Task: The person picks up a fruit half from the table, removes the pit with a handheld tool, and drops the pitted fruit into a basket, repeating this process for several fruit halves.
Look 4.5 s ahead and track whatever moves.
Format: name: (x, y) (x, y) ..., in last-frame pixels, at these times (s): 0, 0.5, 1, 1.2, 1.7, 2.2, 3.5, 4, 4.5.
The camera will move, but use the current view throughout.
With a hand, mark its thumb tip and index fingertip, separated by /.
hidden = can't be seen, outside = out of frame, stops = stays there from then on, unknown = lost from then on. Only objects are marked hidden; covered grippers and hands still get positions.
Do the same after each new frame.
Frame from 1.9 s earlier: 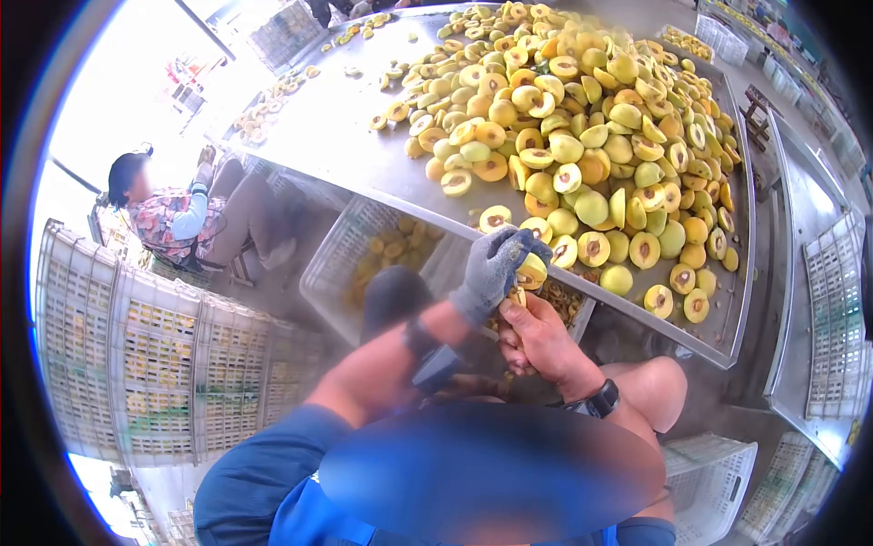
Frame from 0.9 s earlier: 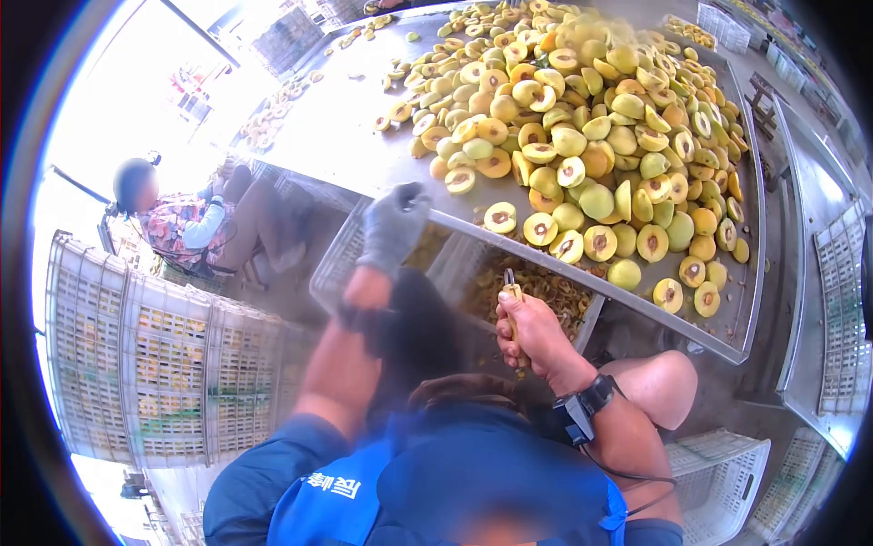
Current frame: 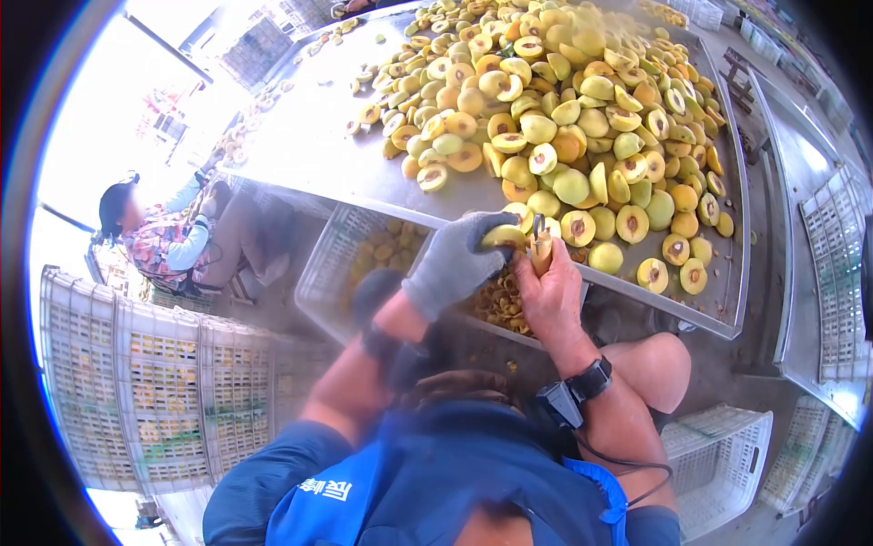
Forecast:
pitting tool with wooden handle: (542, 250) (541, 261) (521, 277) (517, 280) (508, 284) (498, 296) (511, 279) (529, 272) (528, 273)
yellow-green peach half: (503, 238) (507, 252) (499, 247) (502, 252) (500, 257) (505, 268) hidden hidden hidden
yellow-green peach half: (518, 216) (518, 216) (518, 216) (518, 216) (518, 216) (518, 216) (522, 225) (518, 232) (511, 239)
left hand: (504, 253)/(510, 222) (508, 263)/(508, 232) (502, 261)/(501, 233) (503, 262)/(502, 231) (484, 236)/(501, 228) (499, 243)/(515, 246) (519, 223)/(514, 200) (512, 244)/(514, 213) (511, 251)/(502, 224)
right hand: (521, 253)/(532, 244) (524, 267)/(530, 261) (511, 293)/(515, 284) (505, 297)/(504, 286) (498, 298)/(498, 288) (483, 320)/(497, 327) (499, 294)/(499, 285) (517, 285)/(516, 272) (515, 286)/(509, 272)

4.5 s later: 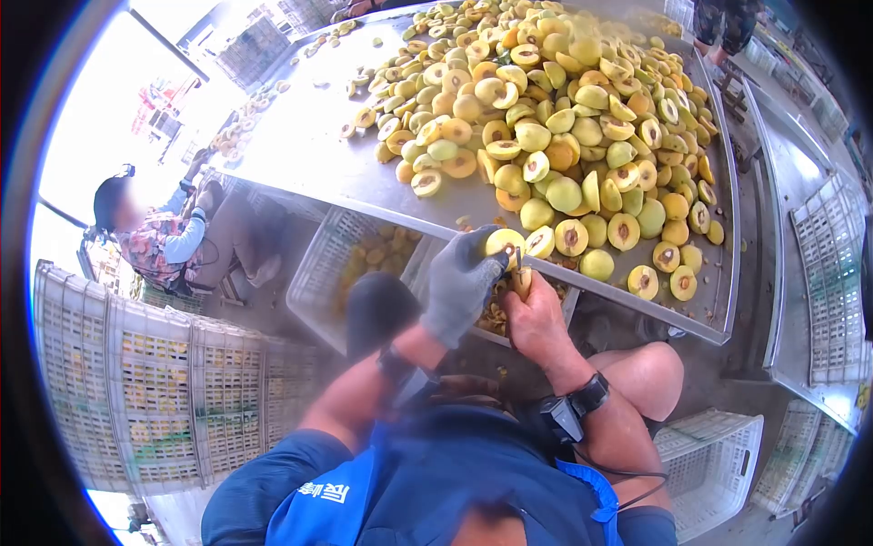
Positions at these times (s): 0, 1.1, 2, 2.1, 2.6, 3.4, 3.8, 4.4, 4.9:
pitting tool with wooden handle: (521, 278) (499, 289) (498, 299) (504, 293) (525, 288) (527, 280) (508, 282) (507, 291) (495, 307)
yellow-green peach half: (540, 242) (540, 242) (540, 242) (540, 242) (542, 231) (517, 247) (506, 255) (510, 263) (468, 251)
left hand: (505, 257)/(495, 231) (493, 241)/(500, 237) (426, 216)/(421, 206) (483, 223)/(478, 206) (547, 232)/(539, 209) (512, 258)/(503, 234) (493, 234)/(507, 230) (501, 246)/(513, 239) (456, 223)/(474, 221)
right hand: (508, 291)/(502, 277) (483, 301)/(481, 303) (480, 313)/(487, 320) (486, 304)/(492, 312) (507, 293)/(514, 298) (516, 285)/(513, 277) (500, 294)/(495, 285) (485, 306)/(483, 309) (476, 326)/(486, 334)

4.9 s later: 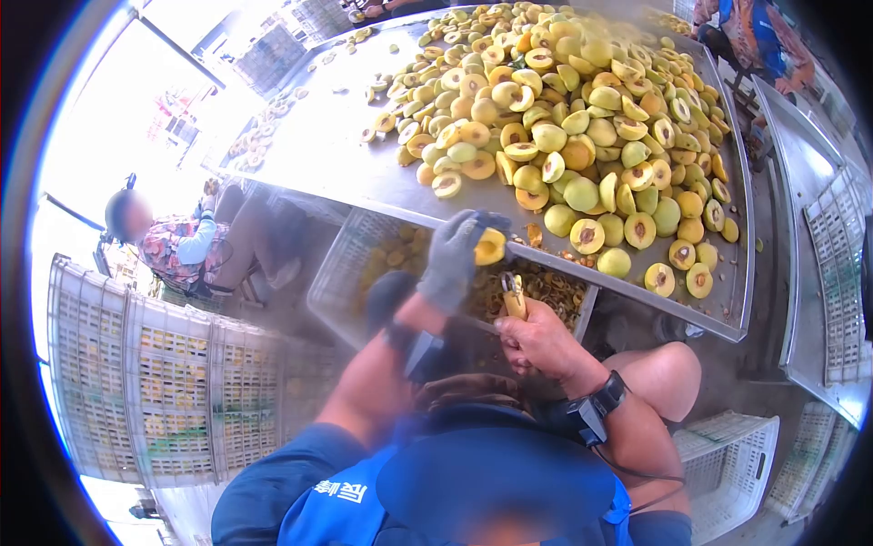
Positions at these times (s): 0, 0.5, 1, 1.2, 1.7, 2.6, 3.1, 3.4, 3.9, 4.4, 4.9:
pitting tool with wooden handle: (514, 302) (518, 291) (551, 267) (568, 254) (536, 280) (524, 286) (514, 300) (511, 306) (511, 302) (518, 294) (537, 278)
yellow-green peach half: (528, 179) (528, 179) (550, 179) (538, 225) (513, 252) (518, 260) (518, 271) (463, 253) hidden hidden hidden
yellow-green peach half: (521, 152) (521, 152) (521, 152) (521, 152) (521, 152) (521, 152) (521, 152) (521, 152) (521, 152) (521, 164) (522, 238)
left hand: (476, 220)/(494, 219) (477, 185)/(471, 176) (547, 182)/(550, 169) (524, 216)/(544, 198) (521, 226)/(539, 234) (513, 234)/(524, 235) (513, 246)/(523, 246) (441, 227)/(456, 222) (479, 156)/(476, 151) (525, 165)/(515, 151) (523, 249)/(533, 219)
right hand: (496, 320)/(505, 328) (502, 304)/(508, 309) (533, 275)/(535, 281) (546, 266)/(546, 269) (523, 293)/(521, 288) (513, 300)/(515, 295) (502, 330)/(515, 332) (495, 323)/(505, 327) (498, 319)/(503, 317) (509, 308)/(511, 299) (528, 289)/(539, 286)

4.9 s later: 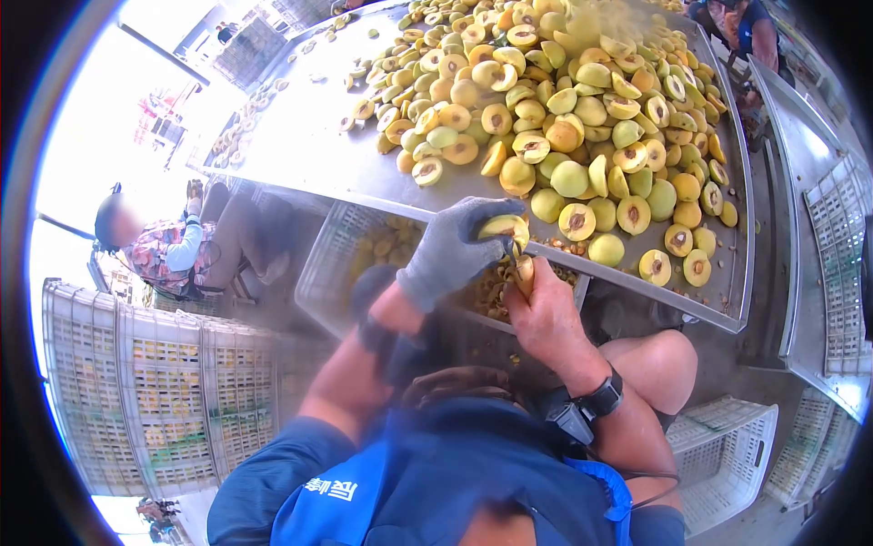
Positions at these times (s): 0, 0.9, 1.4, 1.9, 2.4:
pitting tool with wooden handle: (522, 272) (511, 281) (501, 291) (494, 291) (507, 277)
yellow-green peach half: (505, 229) (499, 256) (479, 248) hidden hidden
left hand: (506, 241)/(516, 208) (495, 237)/(512, 222) (469, 221)/(482, 213) (431, 179)/(427, 174) (470, 156)/(472, 152)
right hand: (512, 284)/(524, 280) (498, 297)/(492, 293) (483, 313)/(496, 319) (478, 305)/(487, 309) (490, 289)/(500, 291)

